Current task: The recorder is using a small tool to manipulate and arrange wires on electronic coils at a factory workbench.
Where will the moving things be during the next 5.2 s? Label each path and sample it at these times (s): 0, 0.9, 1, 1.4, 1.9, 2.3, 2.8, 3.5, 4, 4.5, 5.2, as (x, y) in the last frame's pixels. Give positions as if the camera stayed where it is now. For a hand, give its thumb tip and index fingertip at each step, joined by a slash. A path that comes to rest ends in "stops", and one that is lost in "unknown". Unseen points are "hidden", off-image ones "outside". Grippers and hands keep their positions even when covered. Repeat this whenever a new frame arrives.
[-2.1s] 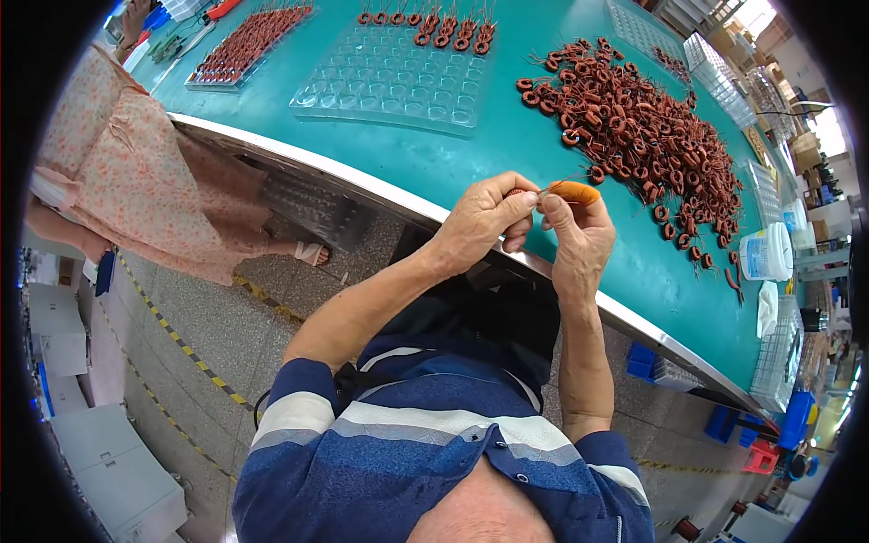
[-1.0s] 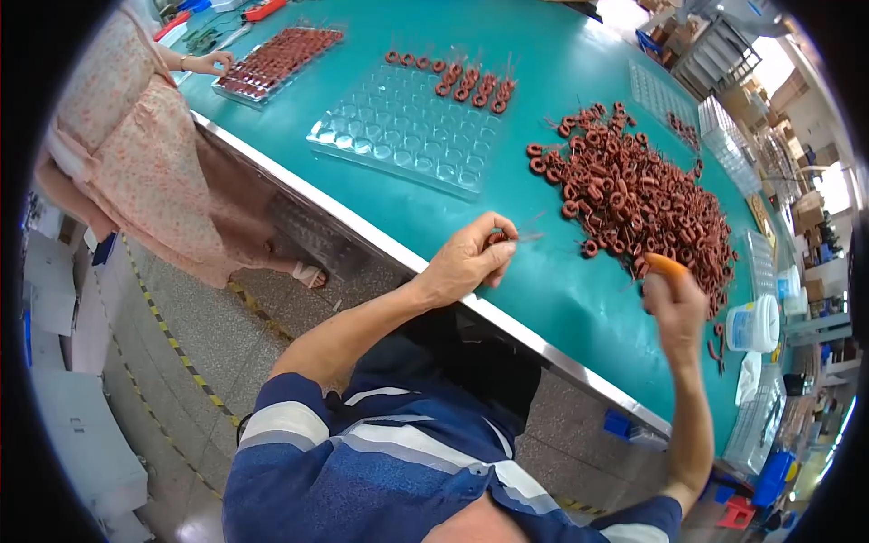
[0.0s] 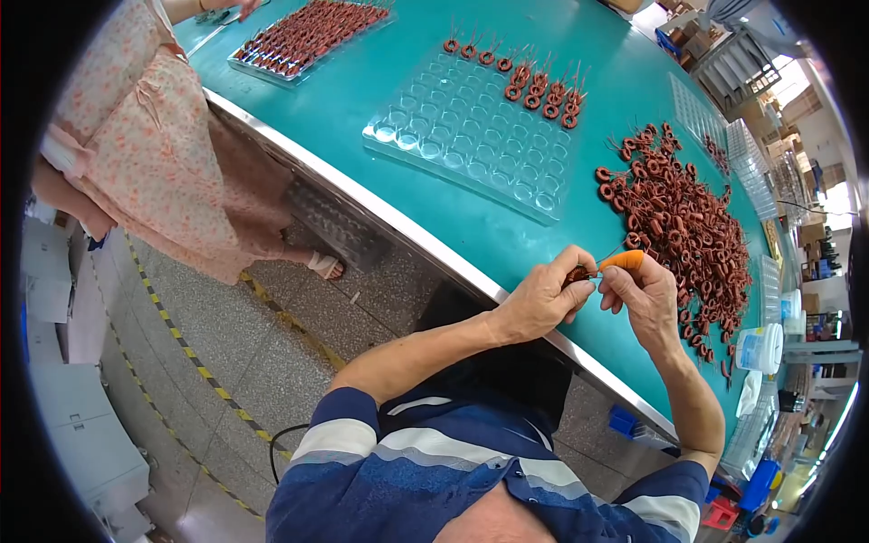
red wire-wound ring coil: (578, 276) (497, 71) stops
red wire-wound ring coil: hidden hidden hidden hidden (578, 189) hidden hidden hidden (603, 293) (597, 275) (597, 277)
left hand: (590, 285)/(589, 277) (564, 281)/(564, 249) (565, 284)/(567, 253) (561, 275)/(567, 253) (539, 255)/(545, 241) (584, 244)/(579, 222) (610, 278)/(609, 278) (604, 275)/(601, 283) (606, 287)/(610, 294) (602, 266)/(604, 277) (610, 288)/(614, 275)
right hand: (610, 266)/(603, 269) (509, 61)/(512, 60) (510, 64)/(516, 64) (592, 127)/(595, 120) (586, 198)/(580, 184) (603, 259)/(611, 236) (619, 276)/(611, 274) (800, 348)/(792, 338) (614, 292)/(624, 286) (628, 272)/(614, 267) (624, 286)/(602, 284)

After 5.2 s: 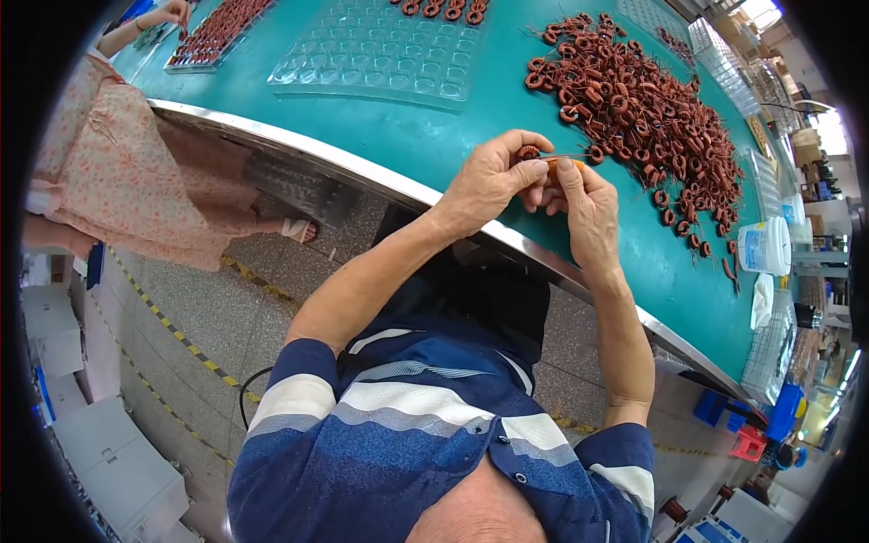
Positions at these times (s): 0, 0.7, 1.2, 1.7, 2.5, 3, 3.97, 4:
red wire-wound ring coil: (528, 155) (546, 175) (541, 170) (546, 161) (554, 167) (532, 174) (496, 149) (492, 148)
left hand: (543, 162)/(549, 151) (547, 153)/(549, 185) (559, 175)/(560, 176) (553, 167)/(551, 151) (560, 178)/(569, 163) (536, 171)/(545, 172) (518, 154)/(530, 151) (516, 154)/(529, 150)
right hand: (562, 159)/(541, 165) (570, 169)/(564, 171) (588, 171)/(566, 185) (577, 169)/(559, 186) (591, 164)/(583, 174) (553, 166)/(549, 175) (528, 151)/(533, 141) (525, 149)/(529, 140)

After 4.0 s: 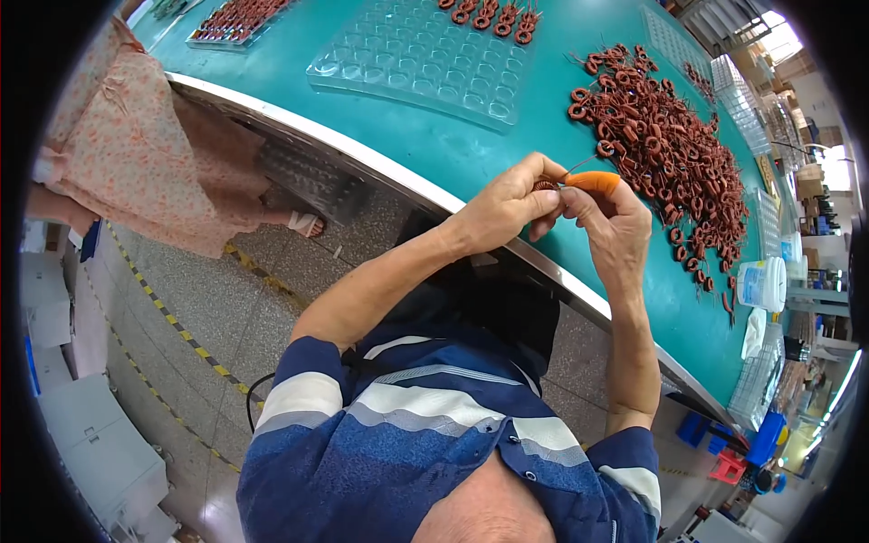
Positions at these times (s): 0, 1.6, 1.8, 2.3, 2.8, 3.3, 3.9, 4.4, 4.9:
red wire-wound ring coil: (546, 189) (437, 13) stops
red wire-wound ring coil: hidden hidden hidden (578, 122) (575, 146) (571, 176) stops
left hand: (560, 193)/(569, 188) (547, 197)/(544, 170) (550, 199)/(548, 172) (541, 193)/(542, 172) (575, 155)/(574, 158) (571, 155)/(573, 177) (582, 199)/(586, 174) (584, 183)/(592, 162) (584, 193)/(589, 178)
right hand: (568, 189)/(571, 179) (446, 7)/(448, 8) (456, 3)/outside (580, 134)/(579, 111) (574, 175)/(583, 143) (579, 191)/(591, 168) (593, 178)/(580, 174) (588, 200)/(599, 199) (618, 188)/(596, 187)

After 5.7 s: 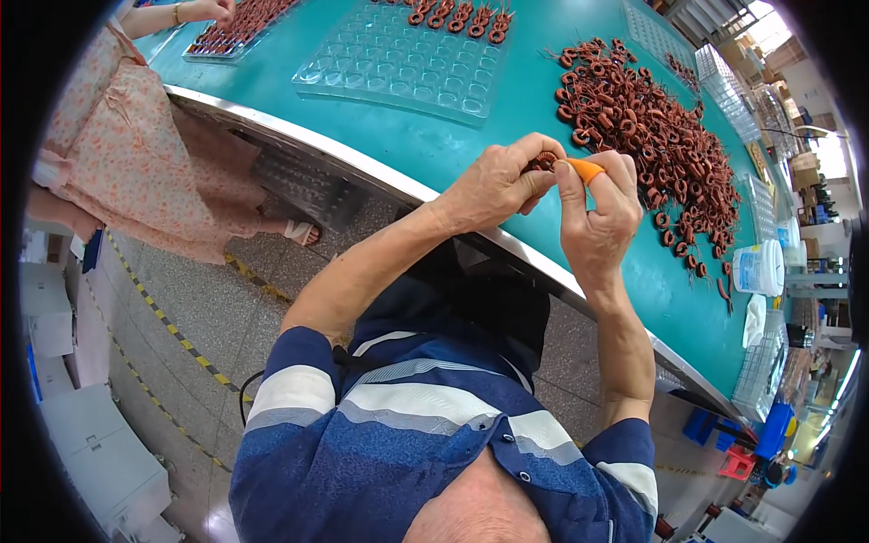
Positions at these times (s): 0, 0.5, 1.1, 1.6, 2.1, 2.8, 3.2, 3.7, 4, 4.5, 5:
red wire-wound ring coil: (545, 163) (542, 163) (538, 161) (534, 176) (517, 161) (555, 190) (543, 168) (534, 179) (540, 182) (533, 184) (516, 173)
left hand: (554, 174)/(560, 162) (554, 179)/(559, 164) (547, 180)/(553, 160) (537, 162)/(542, 181) (535, 164)/(535, 164) (551, 206)/(554, 180) (552, 178)/(552, 166) (538, 175)/(546, 170) (549, 196)/(555, 174) (544, 194)/(546, 181) (534, 172)/(531, 175)
right hand: (564, 163)/(575, 171) (594, 160)/(574, 166) (600, 174)/(572, 184) (574, 175)/(564, 179) (582, 180)/(573, 186) (565, 180)/(549, 188) (580, 171)/(569, 178) (568, 184)/(565, 186) (577, 186)/(570, 186) (568, 180)/(574, 172) (560, 175)/(579, 148)

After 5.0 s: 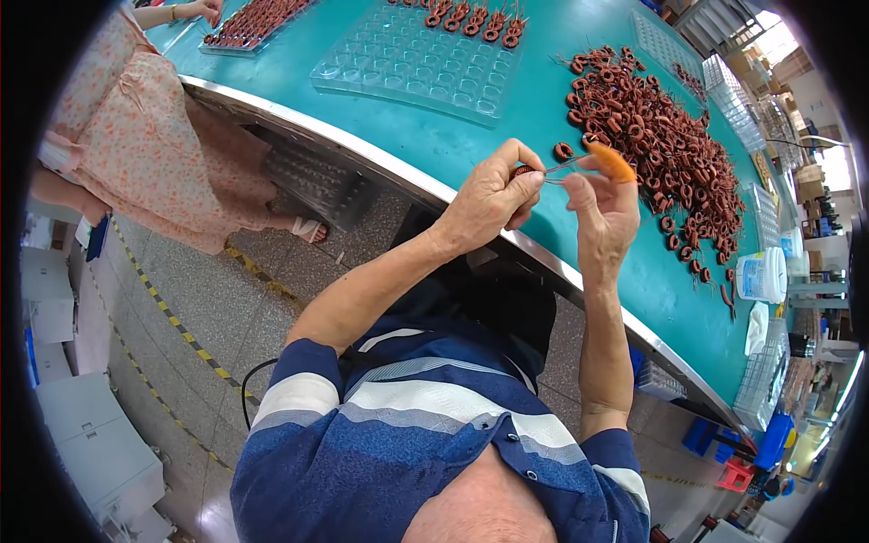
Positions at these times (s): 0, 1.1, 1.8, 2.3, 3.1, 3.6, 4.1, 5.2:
red wire-wound ring coil: (524, 174) (421, 10) stops
red wire-wound ring coil: (562, 152) (562, 152) (562, 152) (560, 148) (568, 200) (573, 185) (564, 175) (546, 171)
left hand: (541, 173)/(538, 177) (249, 93)/(205, 57) (389, 199)/(396, 205) (543, 152)/(538, 140) (575, 177)/(574, 191) (573, 170)/(579, 188) (564, 166)/(568, 178) (561, 178)/(560, 167)
right hand: (567, 177)/(585, 152) outside (534, 69)/(530, 52) (563, 166)/(562, 137) (582, 175)/(575, 174) (576, 188)/(588, 186) (584, 171)/(574, 173) (600, 158)/(593, 160)

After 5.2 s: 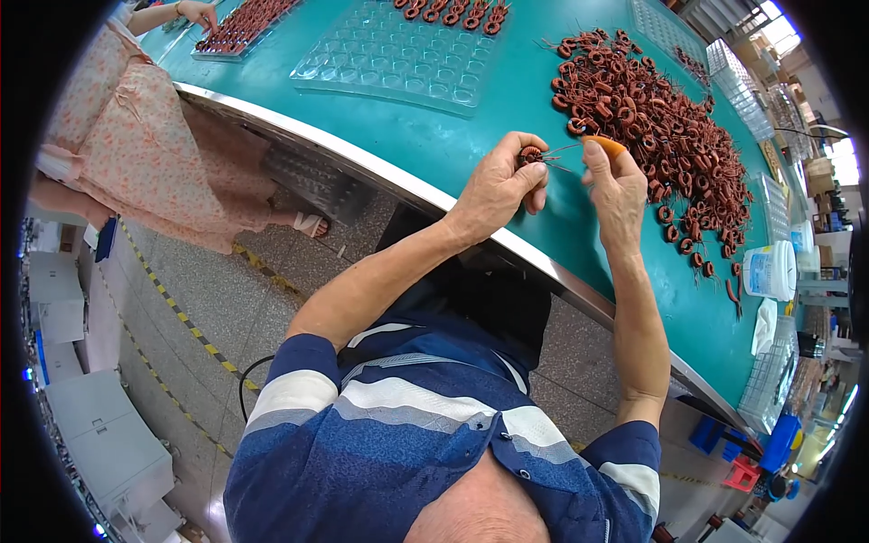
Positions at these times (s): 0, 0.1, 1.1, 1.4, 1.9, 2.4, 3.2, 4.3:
red wire-wound ring coil: (530, 157) (528, 155) (523, 156) (516, 157) (541, 155) (536, 151) (548, 163) (546, 145)
left hand: (546, 165)/(546, 154) (545, 162)/(545, 152) (552, 176)/(557, 163) (550, 171)/(553, 160) (557, 167)/(555, 167) (551, 168)/(550, 166) (552, 181)/(548, 164) (540, 164)/(544, 156)
right hand: (588, 143)/(583, 146) (590, 146)/(583, 152) (585, 155)/(567, 169) (582, 157)/(582, 148) (572, 160)/(566, 173) (570, 166)/(568, 177) (568, 162)/(558, 178) (564, 156)/(560, 163)

